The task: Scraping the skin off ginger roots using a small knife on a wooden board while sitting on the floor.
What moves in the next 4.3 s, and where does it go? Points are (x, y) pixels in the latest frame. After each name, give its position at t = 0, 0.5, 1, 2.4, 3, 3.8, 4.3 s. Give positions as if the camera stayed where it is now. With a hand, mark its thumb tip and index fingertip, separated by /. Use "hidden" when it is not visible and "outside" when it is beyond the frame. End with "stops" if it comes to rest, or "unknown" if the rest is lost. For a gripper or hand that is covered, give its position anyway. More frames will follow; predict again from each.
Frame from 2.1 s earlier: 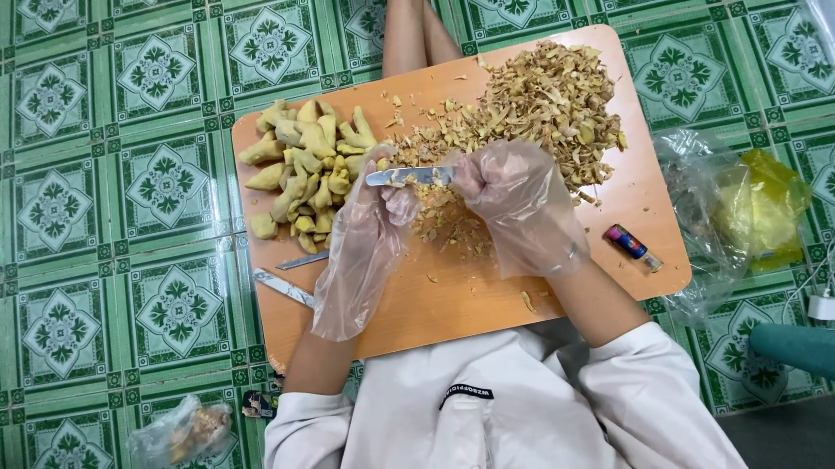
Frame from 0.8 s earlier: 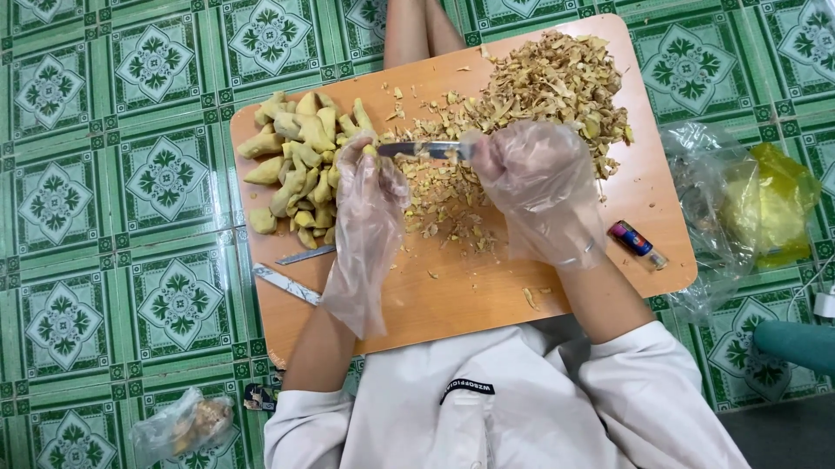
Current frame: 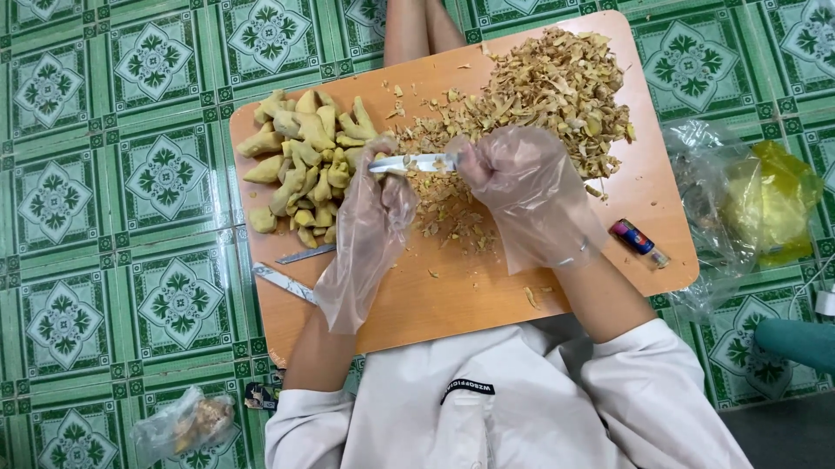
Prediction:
small steel paring knife: (427, 163) (425, 172) (430, 171) (443, 192) (420, 177) (428, 167) (423, 175)
small piece of ginger: (381, 163) (382, 166) (379, 167) (403, 183) (388, 165) (385, 158) (390, 164)
left hand: (356, 156)/(395, 152) (357, 166)/(391, 146) (361, 155)/(384, 145) (389, 169)/(405, 159) (369, 159)/(382, 142) (370, 162)/(388, 133) (362, 157)/(395, 154)
right hand: (466, 133)/(503, 177) (456, 138)/(494, 184) (473, 136)/(499, 182) (481, 162)/(521, 205) (460, 143)/(494, 198) (471, 138)/(500, 185) (463, 141)/(495, 191)

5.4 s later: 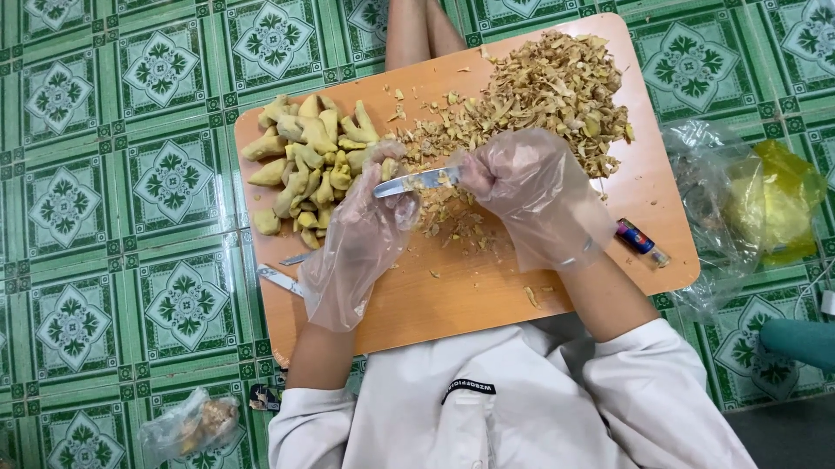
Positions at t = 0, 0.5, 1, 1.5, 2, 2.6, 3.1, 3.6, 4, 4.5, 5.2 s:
small piece of ginger: (389, 171) (400, 175) (396, 167) (389, 171) (394, 171) (410, 174) (410, 174) (395, 172) (392, 174) (387, 178) (383, 168)
left hand: (373, 156)/(392, 172) (391, 164)/(402, 169) (380, 169)/(400, 136) (369, 166)/(396, 141) (374, 163)/(405, 147) (394, 159)/(414, 151) (387, 164)/(417, 147) (365, 158)/(393, 130) (376, 169)/(398, 145) (367, 172)/(386, 153) (359, 158)/(385, 145)
right hand: (463, 147)/(498, 184) (485, 136)/(500, 176) (488, 146)/(480, 156) (468, 145)/(494, 189) (464, 140)/(484, 178) (507, 141)/(475, 146) (484, 140)/(507, 175) (486, 136)/(482, 156) (481, 138)/(485, 168) (490, 144)/(498, 174) (462, 144)/(504, 182)

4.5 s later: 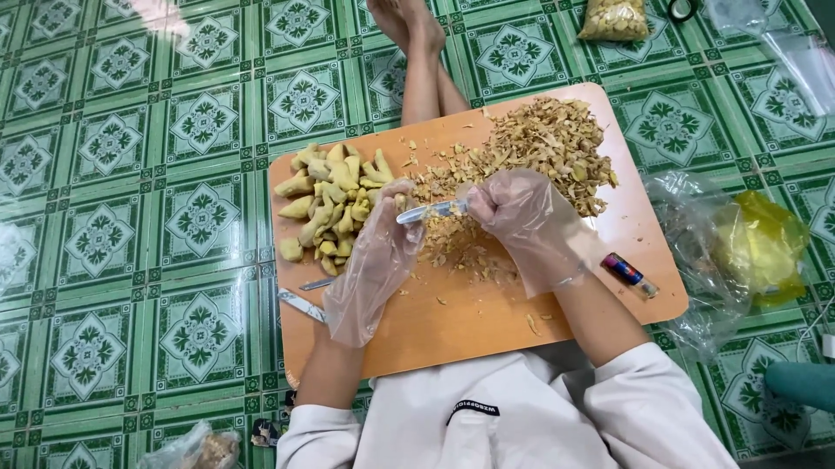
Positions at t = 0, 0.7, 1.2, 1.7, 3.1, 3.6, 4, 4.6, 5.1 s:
small steel paring knife: (442, 208) (438, 203) (436, 205) (427, 207) (431, 198) (420, 202) (425, 193) (445, 185) (443, 194)
small piece of ginger: (401, 203) (397, 195) (400, 198) (403, 199) (396, 193) (413, 196) (427, 206) (420, 197) (412, 202)
left hand: (384, 197)/(401, 182) (378, 186)/(399, 177) (383, 186)/(394, 182) (388, 190)/(402, 184) (379, 193)/(395, 179) (404, 195)/(423, 175) (414, 198)/(426, 216) (413, 198)/(419, 179) (425, 208)/(420, 173)
right hand: (489, 177)/(497, 203) (465, 179)/(502, 213) (471, 179)/(484, 201) (457, 181)/(487, 219) (462, 175)/(498, 221) (466, 187)/(441, 175) (461, 171)/(483, 205) (480, 164)/(506, 204) (471, 173)/(504, 209)

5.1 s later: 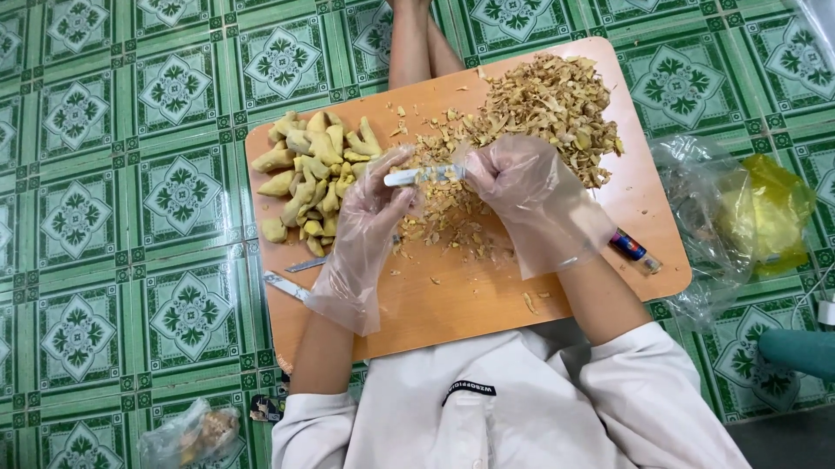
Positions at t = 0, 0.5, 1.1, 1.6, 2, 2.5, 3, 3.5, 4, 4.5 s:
small steel paring knife: (436, 173) (431, 188) (427, 193) (429, 182) (429, 188) (424, 186) (423, 180) (429, 185) (434, 175) (428, 173)
small piece of ginger: (402, 184) (401, 180) (404, 185) (399, 177) (399, 182) (397, 180) (395, 175) (398, 185) (404, 167) (393, 167)
left hand: (416, 190)/(410, 150) (417, 208)/(413, 156) (418, 210)/(419, 171) (411, 205)/(402, 157) (411, 209)/(406, 169) (409, 205)/(398, 169) (412, 201)/(398, 166) (423, 202)/(398, 176) (414, 188)/(400, 155) (404, 181)/(393, 151)
right hand: (467, 149)/(504, 188) (475, 148)/(471, 176) (482, 151)/(486, 141) (479, 157)/(475, 158) (468, 151)/(499, 190) (469, 158)/(441, 151) (473, 155)/(494, 178) (490, 154)/(485, 173) (476, 144)/(504, 183) (479, 139)/(447, 147)

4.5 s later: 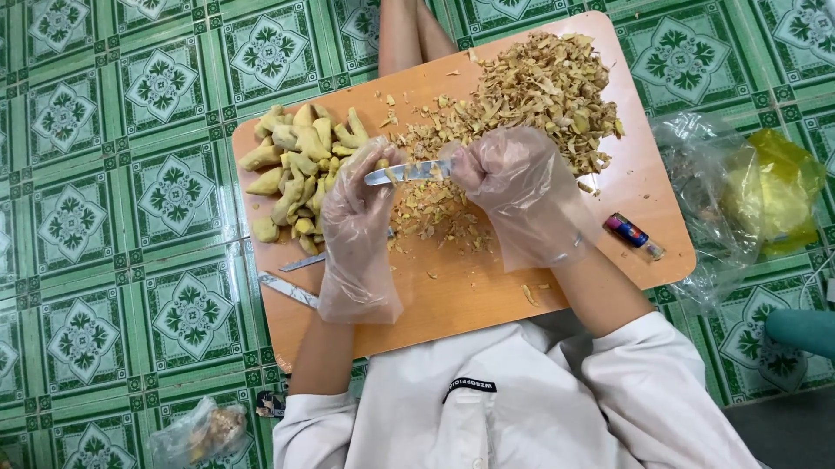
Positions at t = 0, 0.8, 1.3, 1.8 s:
left hand: (395, 181)/(383, 150) (397, 174)/(392, 164) (396, 170)/(389, 158) (403, 179)/(399, 168)
right hand: (473, 133)/(438, 144) (465, 137)/(487, 175) (464, 135)/(494, 179) (468, 148)/(494, 184)

